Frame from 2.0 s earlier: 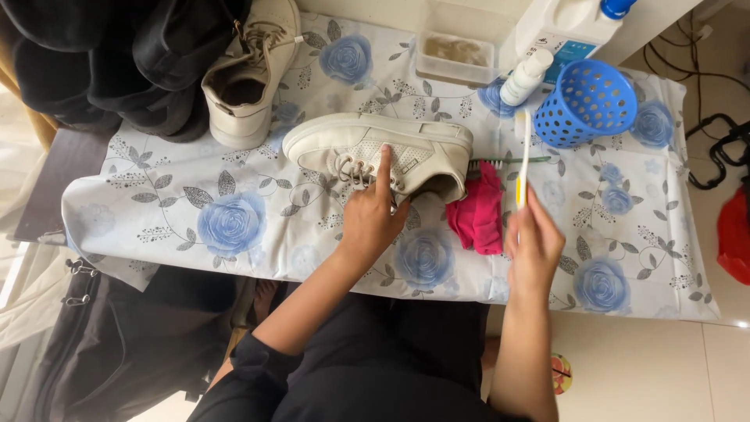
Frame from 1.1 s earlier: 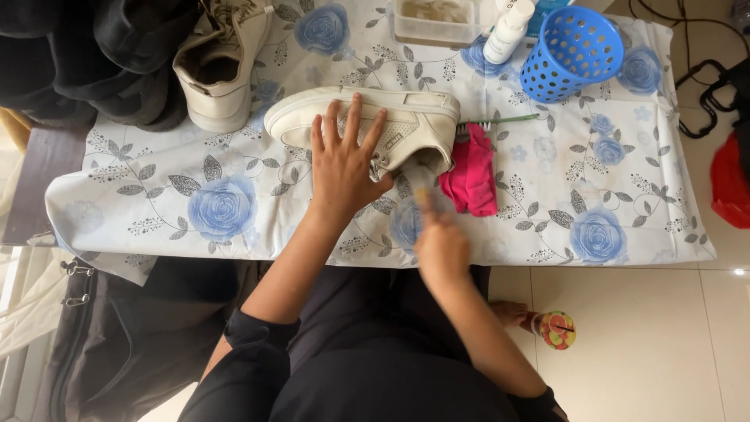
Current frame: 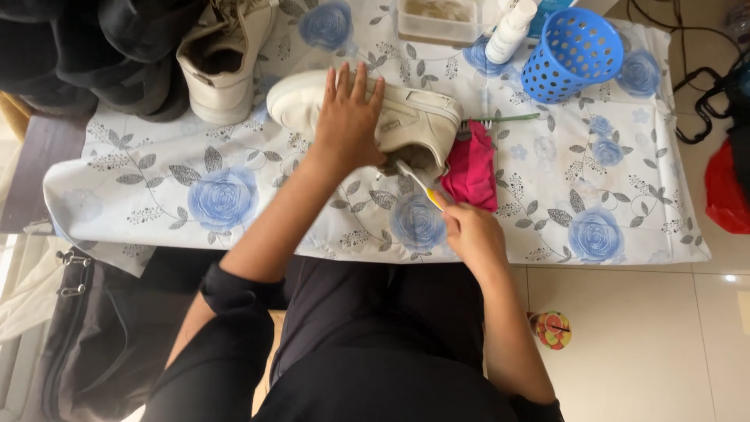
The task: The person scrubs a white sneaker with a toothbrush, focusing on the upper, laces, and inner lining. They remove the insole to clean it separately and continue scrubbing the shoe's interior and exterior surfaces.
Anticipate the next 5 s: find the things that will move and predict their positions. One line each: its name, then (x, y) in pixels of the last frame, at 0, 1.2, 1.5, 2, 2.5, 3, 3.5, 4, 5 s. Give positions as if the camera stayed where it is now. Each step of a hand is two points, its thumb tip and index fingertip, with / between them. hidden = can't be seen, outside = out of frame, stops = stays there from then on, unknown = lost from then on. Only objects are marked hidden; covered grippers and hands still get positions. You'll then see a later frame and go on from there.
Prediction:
white sneaker: (368, 121) (366, 129) (367, 125) (367, 124) (365, 120) (368, 129) (369, 125) (370, 130) (355, 143)
white and yellow toothbrush: (432, 196) (424, 194) (397, 180) (419, 179) (395, 169) (431, 188) (408, 176) (427, 190) (392, 204)
left hand: (383, 162)/(384, 78) (375, 173)/(385, 98) (373, 172)/(385, 96) (377, 165)/(387, 90) (374, 160)/(384, 85) (378, 169)/(391, 104) (379, 160)/(391, 103) (380, 166)/(394, 109) (365, 171)/(380, 122)
right hand: (448, 218)/(438, 203) (451, 234)/(432, 205) (419, 201)/(402, 192) (437, 194)/(417, 173) (394, 184)/(385, 181) (453, 213)/(435, 194) (423, 207)/(406, 178) (445, 214)/(433, 207) (409, 236)/(394, 206)

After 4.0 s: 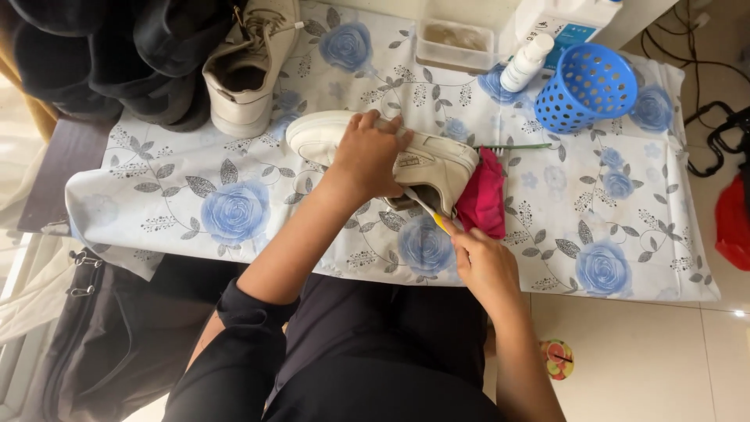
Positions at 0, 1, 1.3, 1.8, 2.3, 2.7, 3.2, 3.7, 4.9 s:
white sneaker: (386, 156) (370, 167) (370, 172) (369, 173) (370, 170) (369, 169) (365, 162) (363, 152) (355, 142)
white and yellow toothbrush: (438, 218) (402, 228) (401, 223) (395, 209) (445, 215) (438, 211) (448, 218) (461, 194) (456, 176)
left hand: (393, 192)/(410, 137) (378, 195)/(396, 149) (379, 205)/(398, 153) (377, 203)/(397, 155) (376, 199)/(395, 154) (378, 197)/(395, 155) (383, 183)/(388, 141) (402, 149)/(371, 136) (398, 126)/(405, 107)
right hand: (455, 243)/(443, 234) (417, 260)/(404, 230) (416, 256)/(403, 223) (416, 237)/(395, 207) (467, 238)/(444, 217) (453, 231)/(432, 210) (470, 253)/(453, 222) (475, 234)/(469, 197) (467, 218)/(465, 177)

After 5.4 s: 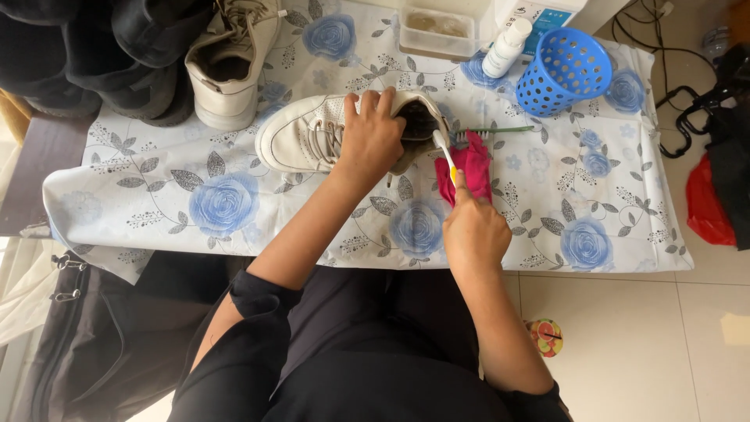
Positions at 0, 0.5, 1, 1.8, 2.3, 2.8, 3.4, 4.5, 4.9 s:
white sneaker: (352, 134) (352, 135) (353, 134) (352, 138) (351, 144) (356, 131) (354, 124) (353, 137) (348, 152)
white and yellow toothbrush: (454, 173) (428, 190) (491, 8) (495, 174) (456, 183) (458, 134) (418, 166) (438, 181) (441, 176)
brown-gray insole: hidden hidden hidden hidden hidden (416, 124) (407, 20) (342, 82) (342, 82)
left hand: (391, 138)/(395, 132) (384, 148)/(386, 93) (410, 154)/(385, 75) (374, 172)/(390, 103) (417, 131)/(425, 127) (390, 132)/(393, 122) outside (392, 135)/(379, 113) (378, 119)/(378, 121)
right hand: (460, 207)/(458, 177) (438, 228)/(431, 195) (505, 32)/outside (502, 200)/(504, 178) (464, 223)/(462, 189) (470, 159)/(464, 139) (440, 191)/(426, 168) (451, 221)/(446, 188) (450, 217)/(449, 179)

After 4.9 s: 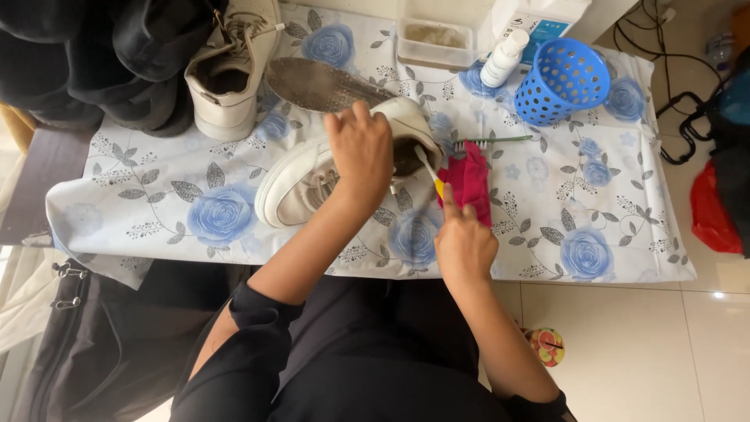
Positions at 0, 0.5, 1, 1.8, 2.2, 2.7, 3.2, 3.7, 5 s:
white sneaker: (346, 162) (355, 173) (354, 178) (358, 180) (354, 169) (344, 164) (353, 180) stops
white and yellow toothbrush: (438, 185) (410, 215) (432, 216) (401, 231) (414, 212) (436, 186) (409, 224) (434, 214) (439, 197)
left hand: (376, 130)/(375, 132) (389, 153)/(397, 158) (388, 167)/(398, 159) (391, 187)/(395, 177) (391, 164)/(387, 141) (375, 161)/(373, 134) (384, 188)/(395, 167) (384, 197)/(395, 164) (388, 169)/(390, 180)
right hand: (448, 227)/(446, 189) (416, 245)/(415, 216) (434, 248)/(444, 229) (411, 272)/(407, 234) (430, 246)/(421, 213) (433, 229)/(441, 190) (414, 257)/(413, 225) (441, 245)/(439, 212) (449, 225)/(442, 196)

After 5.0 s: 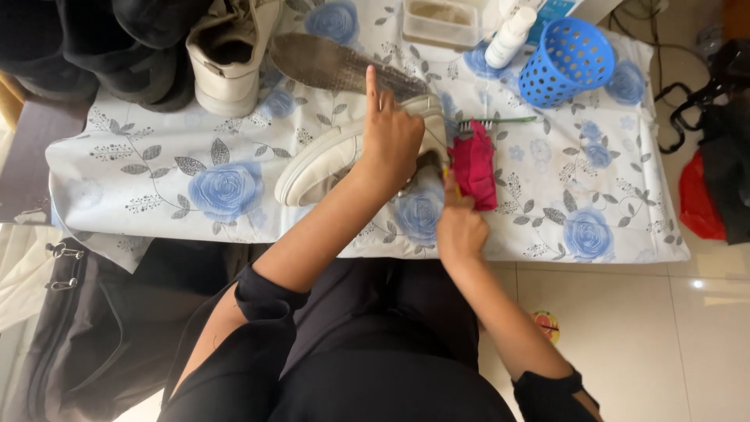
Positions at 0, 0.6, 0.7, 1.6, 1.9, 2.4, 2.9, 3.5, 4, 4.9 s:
white sneaker: (361, 150) (371, 157) (373, 151) (423, 72) (394, 31) (411, 54) (418, 66) (439, 73) (389, 16) (369, 75)
white and yellow toothbrush: (446, 173) (442, 179) (442, 180) (422, 174) (436, 162) (418, 172) (445, 180) (447, 177) (450, 122) (475, 12)
left hand: (398, 142)/(401, 153) (308, 205)/(288, 186) (315, 184)/(293, 175) (432, 24)/(410, 12) (437, 88)/outside (383, 123)/(383, 56) (376, 128)/(396, 85) (392, 124)/(415, 93) (386, 110)/(361, 94) (371, 78)/(348, 95)
right hand: (456, 202)/(451, 172) (454, 213)/(445, 181) (454, 205)/(442, 180) (442, 209)/(425, 168) (455, 191)/(438, 160) (430, 200)/(418, 176) (457, 220)/(447, 181) (460, 202)/(450, 192) (466, 144)/(449, 120) (490, 19)/(479, 11)

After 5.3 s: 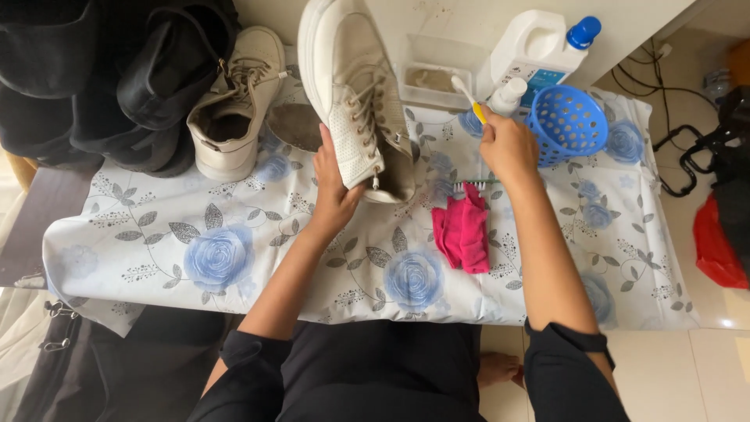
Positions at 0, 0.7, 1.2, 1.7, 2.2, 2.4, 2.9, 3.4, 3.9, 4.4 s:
white sneaker: (355, 100) (432, 181) (422, 191) (406, 165) (385, 164) (381, 163) (427, 184) (401, 139) (410, 159) (422, 185)
white and yellow toothbrush: (477, 110) (429, 256) (398, 270) (417, 236) (391, 267) (419, 247) (394, 260) (410, 228) (425, 238) (410, 256)
left hand: (363, 178)/(318, 127) (375, 222)/(374, 188) (362, 225)/(364, 203) (361, 215)/(357, 197) (353, 213)/(349, 194) (353, 218)/(347, 195) (364, 218)/(361, 200) (359, 204)/(352, 192) (358, 214)/(353, 201) (360, 223)/(360, 204)
right hand: (488, 130)/(481, 109) (436, 278)/(430, 272) (412, 299)/(400, 287) (435, 273)/(422, 238) (402, 299)/(390, 280) (435, 288)/(425, 253) (403, 292)/(393, 260) (422, 269)/(414, 231) (443, 271)/(427, 243) (420, 291)/(410, 272)

